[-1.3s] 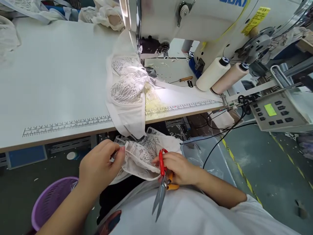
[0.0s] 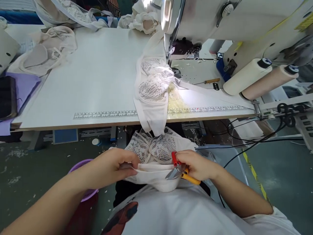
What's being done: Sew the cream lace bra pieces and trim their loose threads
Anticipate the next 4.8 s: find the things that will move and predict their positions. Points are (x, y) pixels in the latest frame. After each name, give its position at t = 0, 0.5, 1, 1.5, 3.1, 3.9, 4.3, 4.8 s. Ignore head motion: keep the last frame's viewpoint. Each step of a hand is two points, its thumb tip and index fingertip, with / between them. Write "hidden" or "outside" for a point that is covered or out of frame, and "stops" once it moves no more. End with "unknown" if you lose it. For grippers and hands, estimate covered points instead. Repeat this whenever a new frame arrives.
red and orange handled scissors: (179, 170) (195, 159) (197, 157) (205, 153) (201, 150) (172, 167) (157, 166) (164, 162)
cream lace bra piece: (156, 176) (160, 168) (163, 163) (166, 161) (159, 153) (153, 156) (146, 163) (132, 168)
left hand: (134, 169)/(134, 174) (136, 163)/(137, 165) (139, 162)/(139, 166) unknown
right hand: (178, 172)/(183, 171) (184, 161)/(191, 163) (187, 159)/(191, 159) (194, 159)/(196, 157) (189, 150)/(189, 146) (169, 161)/(165, 158) (162, 164)/(161, 165) (167, 164)/(163, 165)

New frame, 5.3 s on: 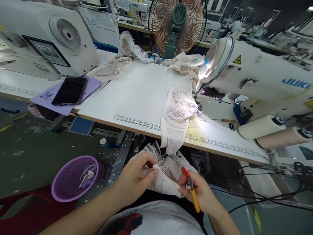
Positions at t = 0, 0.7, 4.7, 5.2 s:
red and orange handled scissors: (190, 185) (202, 178) (214, 153) (218, 161)
cream lace bra piece: (164, 181) (183, 182) (176, 117) (163, 125)
left hand: (153, 168)/(155, 167) (178, 174)/(185, 163) unknown
right hand: (178, 190)/(182, 187) (182, 180)/(187, 171) (216, 148)/(214, 146) (210, 159)/(214, 157)

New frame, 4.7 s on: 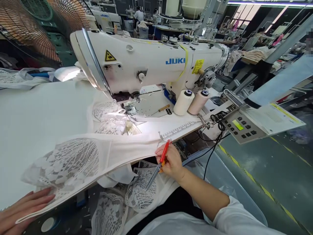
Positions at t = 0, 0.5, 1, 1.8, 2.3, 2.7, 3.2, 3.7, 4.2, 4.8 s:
red and orange handled scissors: (161, 164) (166, 171) (162, 186) (155, 213) (147, 219) (143, 223) (147, 222) (144, 222) (151, 221) (169, 192)
cream lace bra piece: (93, 163) (71, 195) outside outside outside outside outside outside outside outside
right hand: (161, 156)/(157, 157) (160, 173)/(160, 172) unknown

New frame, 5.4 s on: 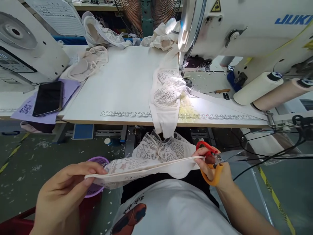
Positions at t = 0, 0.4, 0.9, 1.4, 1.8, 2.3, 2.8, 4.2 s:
red and orange handled scissors: (212, 160) (180, 156) (191, 148) (187, 144) (183, 149) (183, 151) (194, 149) (185, 149)
cream lace bra piece: (144, 170) (142, 159) (172, 151) (175, 146) (174, 144) (173, 145) (172, 144) (172, 147)
right hand: (195, 159)/(198, 157) (175, 159)/(176, 155) (179, 148)/(184, 145) (180, 155)/(187, 146) (180, 160)/(186, 151) (179, 162)/(187, 153) (184, 155)/(194, 152) (178, 159)/(190, 155)

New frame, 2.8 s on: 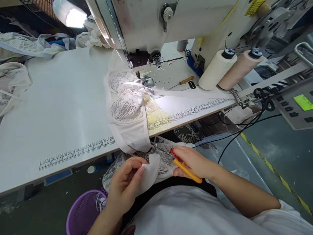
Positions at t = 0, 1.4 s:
red and orange handled scissors: (177, 162) (169, 165)

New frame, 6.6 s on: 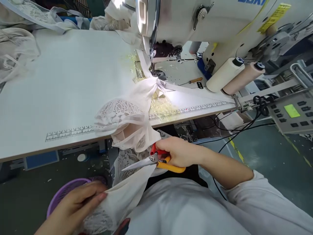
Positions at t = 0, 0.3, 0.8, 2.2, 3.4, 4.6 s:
red and orange handled scissors: (156, 160) (149, 161) (147, 156) (171, 178) (170, 159) (160, 167)
cream lace bra piece: (122, 197) (133, 190) (145, 186) (140, 182) (153, 182) (148, 168)
left hand: (107, 193)/(108, 201) (137, 176)/(141, 170) (148, 171)/(145, 169) (141, 164)/(138, 170) (153, 168)/(149, 161) (149, 170)/(150, 176)
right hand: (162, 164)/(158, 160) (155, 167)/(155, 163) (155, 169)/(161, 158) (173, 207)/(178, 183) (160, 175)/(161, 164) (168, 170)/(165, 168)

